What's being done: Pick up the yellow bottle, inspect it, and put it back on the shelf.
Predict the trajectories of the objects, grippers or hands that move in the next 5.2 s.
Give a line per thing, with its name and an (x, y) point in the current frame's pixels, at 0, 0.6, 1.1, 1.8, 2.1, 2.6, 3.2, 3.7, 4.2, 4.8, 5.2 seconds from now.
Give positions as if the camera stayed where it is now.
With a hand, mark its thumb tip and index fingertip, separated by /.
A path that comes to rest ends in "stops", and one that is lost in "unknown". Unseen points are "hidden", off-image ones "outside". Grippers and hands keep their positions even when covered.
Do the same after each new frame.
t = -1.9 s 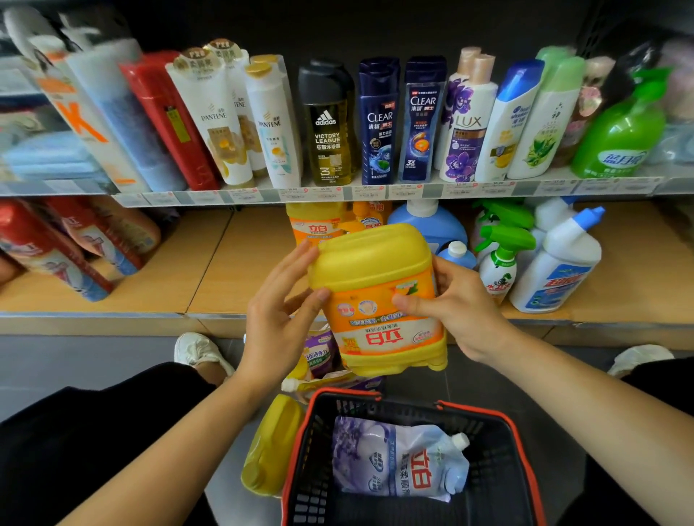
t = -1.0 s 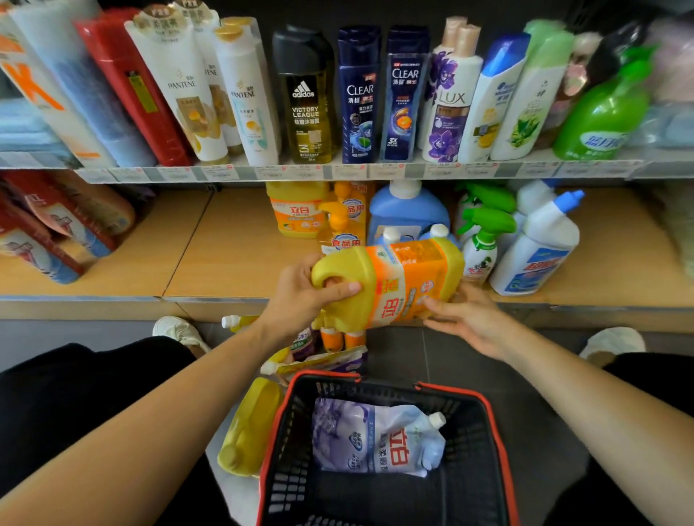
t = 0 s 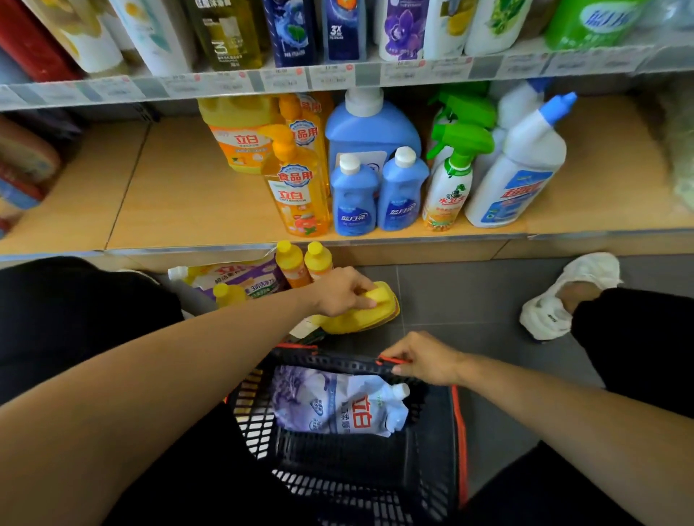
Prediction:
yellow detergent jug with orange label: (360, 310) (364, 324) stops
yellow detergent jug with orange label: (241, 134) (241, 134) (241, 134) (243, 134) (243, 140) (232, 156) (170, 214) (335, 271) (392, 219) (398, 229) (395, 235)
black shopping basket with red rim: (347, 439) (350, 435) (344, 395) stops
left hand: (374, 302)/(362, 302) (363, 318)/(370, 305) (269, 219)/(272, 234) (241, 138)/(225, 128) (250, 161)/(219, 149) (246, 173)/(214, 153) (178, 237)/(175, 188) (316, 298)/(323, 232) (340, 207)/(340, 174) (364, 192)/(368, 182) (365, 200)/(372, 188)
right hand: (394, 371)/(377, 365) (395, 371)/(400, 368) (331, 261)/(332, 253) (280, 168)/(283, 120) (281, 168)/(284, 119) (283, 167)/(285, 117) (256, 172)/(255, 124) (336, 234)/(374, 223) (380, 201)/(411, 187) (382, 204)/(408, 186) (388, 200)/(406, 179)

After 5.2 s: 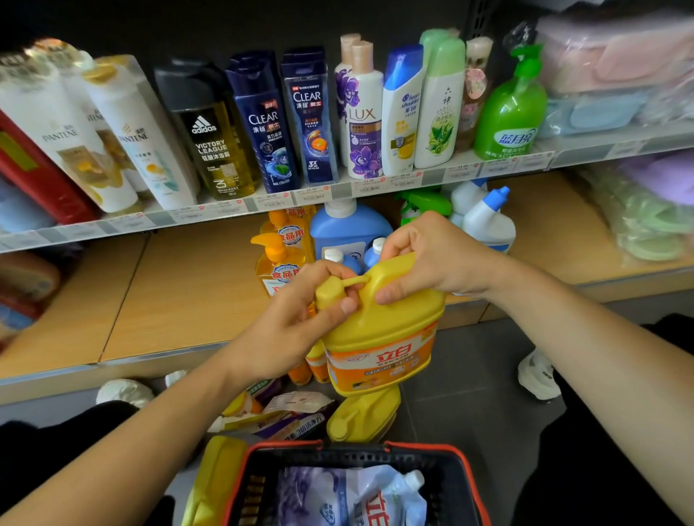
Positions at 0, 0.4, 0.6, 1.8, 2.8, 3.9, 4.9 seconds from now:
yellow detergent jug with orange label: (382, 328) (369, 323) (370, 331) (345, 295) (307, 322) (327, 310) (309, 305)
left hand: (352, 300)/(357, 288) (342, 275)/(341, 278) (349, 286)/(344, 293) (310, 349)/(307, 305) (324, 338)/(306, 263) (287, 294)/(280, 251) (279, 316)/(266, 286)
right hand: (371, 298)/(384, 278) (346, 297)/(368, 279) (345, 311)/(365, 289) (373, 253)/(381, 241) (323, 360)/(313, 269) (335, 321)/(342, 268) (327, 293)/(329, 269)

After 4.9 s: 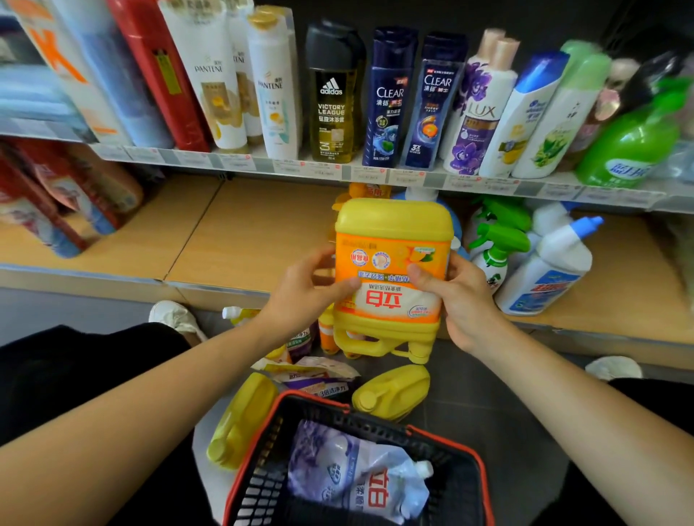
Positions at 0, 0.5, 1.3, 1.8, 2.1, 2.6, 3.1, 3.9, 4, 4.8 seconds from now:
yellow detergent jug with orange label: (393, 393) (393, 393) (393, 393) (393, 393) (393, 393) (393, 393) (393, 393) (388, 396) (387, 397) (318, 262)
yellow detergent jug with orange label: (390, 277) (380, 245) (244, 244) (285, 237) (289, 233) (295, 220) (297, 193) stops
small orange bottle with yellow cap: (274, 348) (274, 348) (274, 348) (274, 348) (274, 348) (274, 348) (274, 348) (274, 350) (275, 349) (208, 262)
left hand: (358, 279)/(348, 250) (337, 290)/(329, 284) (267, 240)/(230, 234) (307, 224)/(294, 210) (274, 234)/(248, 191) (299, 245)/(277, 227) (294, 248)/(279, 227) (273, 354)/(288, 339) (267, 350)/(282, 334) (190, 233)/(191, 215)
right hand: (409, 270)/(411, 250) (422, 251)/(432, 216) (351, 254)/(353, 212) (351, 264)/(345, 233) (348, 248)/(365, 224) (351, 251)/(361, 232) (356, 247)/(361, 223) (391, 406)/(385, 380) (397, 406)/(392, 380) (308, 230)/(332, 228)

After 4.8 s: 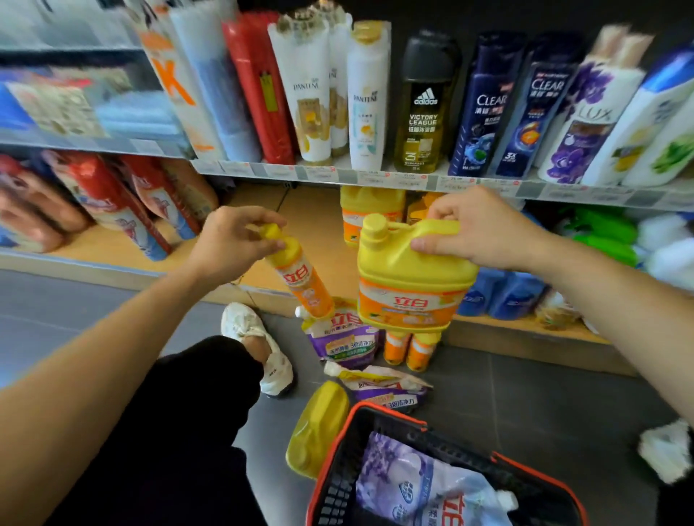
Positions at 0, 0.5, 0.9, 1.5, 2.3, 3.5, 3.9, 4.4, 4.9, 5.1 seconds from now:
yellow detergent jug with orange label: (415, 277) (354, 256) (357, 252) (360, 248) (359, 231) (363, 219) stops
small orange bottle with yellow cap: (298, 272) (277, 245) (285, 245) (307, 234) (324, 213) (319, 196) stops
small orange bottle with yellow cap: (396, 347) (396, 347) (396, 347) (396, 347) (396, 347) (396, 339) (364, 283) (320, 246) (311, 244) (316, 239)
small orange bottle with yellow cap: (421, 351) (421, 351) (421, 351) (421, 351) (421, 351) (423, 347) (420, 338) (377, 252) (352, 246) (355, 256)
left hand: (283, 244)/(284, 227) (269, 223)/(266, 208) (275, 223)/(273, 209) (317, 241)/(299, 207) (326, 235)/(310, 217) (398, 326)/(407, 310) (352, 262)/(359, 243) (311, 215)/(313, 194) (305, 222)/(310, 206) (313, 220)/(317, 200)
right hand: (408, 245)/(430, 242) (347, 235)/(361, 234) (383, 256)/(370, 222) (382, 257)/(388, 212) (390, 243)/(398, 204) (423, 344)/(429, 326) (417, 316)/(425, 312) (385, 224)/(392, 221) (353, 223)/(358, 217) (354, 235)/(358, 223)

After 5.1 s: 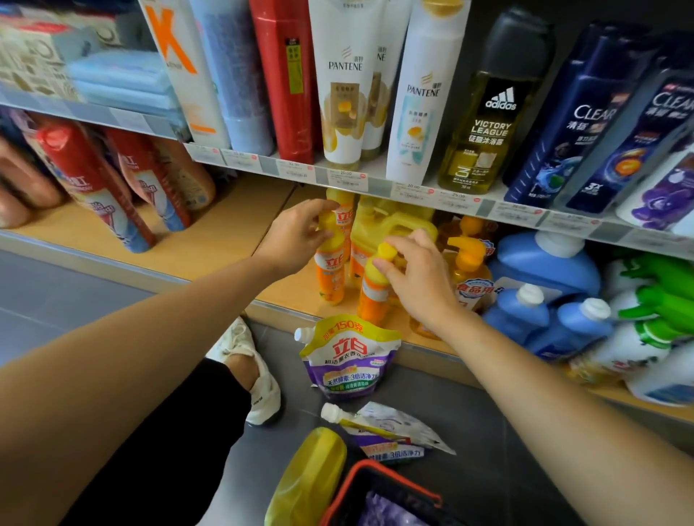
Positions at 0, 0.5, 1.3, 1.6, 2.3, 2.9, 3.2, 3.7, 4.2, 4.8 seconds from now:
yellow detergent jug with orange label: (388, 233) (388, 233) (388, 233) (387, 246) (388, 254) (395, 225) stops
yellow detergent jug with orange label: (306, 477) (306, 477) (306, 477) (306, 477) (306, 477) (305, 491) (303, 490) (310, 379) (376, 261) (381, 288)
small orange bottle with yellow cap: (330, 258) (330, 255) (336, 217) stops
small orange bottle with yellow cap: (376, 284) (370, 285) (343, 269) (333, 265) (331, 258) stops
left hand: (327, 232)/(335, 208) (343, 279)/(313, 249) (365, 305)/(344, 266) (344, 290)/(329, 264) (334, 290)/(316, 263) (278, 444)/(270, 439) outside/(277, 497) (277, 385)/(281, 323) (355, 288)/(338, 243) (371, 303)/(347, 267)
right hand: (376, 258)/(382, 243) (371, 259)/(381, 248) (338, 247)/(354, 237) (366, 272)/(371, 239) (383, 308)/(374, 257) (326, 477)/(307, 436) (312, 472)/(315, 445) (327, 338)/(339, 341) (397, 232)/(399, 231) (398, 262)/(403, 259)

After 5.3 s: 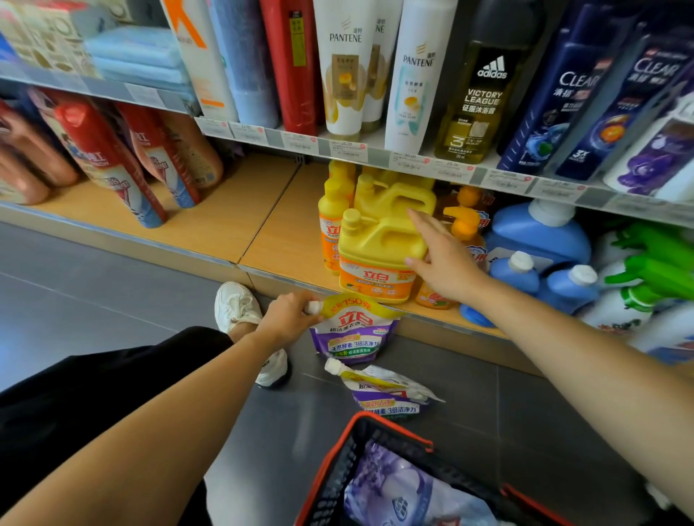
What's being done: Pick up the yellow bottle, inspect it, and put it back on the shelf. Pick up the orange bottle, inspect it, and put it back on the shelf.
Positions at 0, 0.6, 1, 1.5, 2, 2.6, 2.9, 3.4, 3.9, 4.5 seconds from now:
purple and yellow refill pouch: (352, 328) (300, 290) (250, 233) (261, 210) (259, 211) (225, 206) (235, 153) stops
purple and yellow refill pouch: (383, 389) (382, 391) (384, 384) (354, 327) (345, 297) (282, 216) (272, 221) (275, 224) (279, 216) (266, 213)
left hand: (322, 317)/(317, 305) (273, 251)/(257, 247) (217, 194)/(193, 199) (236, 166)/(223, 166) (248, 255)/(229, 233) (262, 268)/(241, 232) (283, 258)/(258, 243) (270, 254)/(238, 236) (294, 257)/(239, 226) (294, 263)/(274, 242)
right hand: (406, 259)/(410, 207) (404, 404)/(399, 379) (400, 358)/(424, 373) (362, 295)/(378, 315) (336, 243)/(357, 264) (282, 153)/(297, 170) (248, 151)/(256, 163) (287, 183)/(289, 184) (337, 258)/(328, 201) (380, 244)/(377, 213)

